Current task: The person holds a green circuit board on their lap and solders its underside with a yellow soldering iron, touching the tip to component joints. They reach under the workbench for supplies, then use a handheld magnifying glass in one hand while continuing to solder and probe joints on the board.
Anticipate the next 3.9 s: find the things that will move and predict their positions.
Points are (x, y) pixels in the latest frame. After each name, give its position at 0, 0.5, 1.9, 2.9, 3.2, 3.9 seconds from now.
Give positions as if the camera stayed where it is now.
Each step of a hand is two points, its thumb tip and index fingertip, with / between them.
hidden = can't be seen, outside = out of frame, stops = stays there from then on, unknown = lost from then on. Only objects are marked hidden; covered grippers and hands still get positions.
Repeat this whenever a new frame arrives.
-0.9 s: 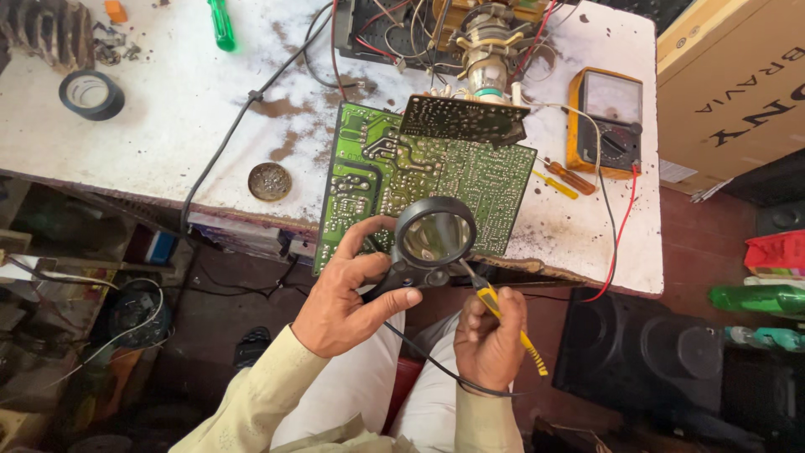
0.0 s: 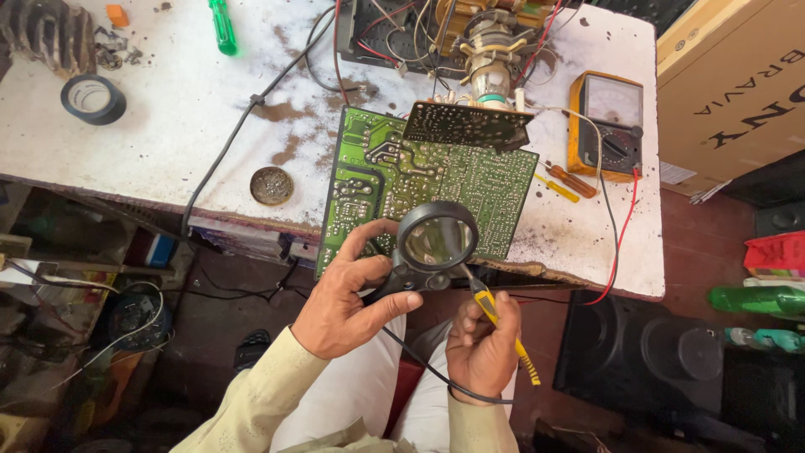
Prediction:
left hand: (417, 303)/(397, 287) (416, 305)/(398, 287) (418, 305)/(386, 291) stops

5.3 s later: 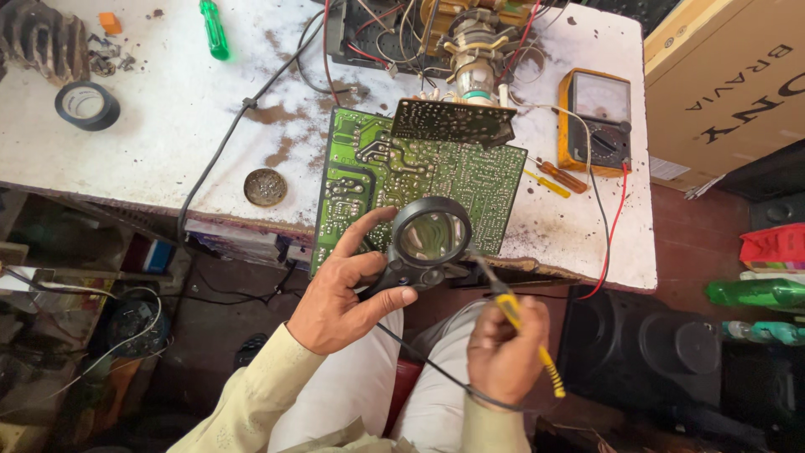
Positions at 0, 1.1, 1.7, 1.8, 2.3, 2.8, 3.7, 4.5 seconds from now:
yellow soldering iron: (514, 316) (495, 304) (509, 316) (541, 320) (511, 306) (496, 301) (529, 314) (498, 307)
right hand: (530, 305)/(519, 317) (507, 285)/(496, 291) (525, 306)/(514, 314) (557, 309)/(544, 316) (527, 293)/(517, 303) (508, 281)/(499, 290) (546, 305)/(534, 309) (513, 287)/(504, 301)

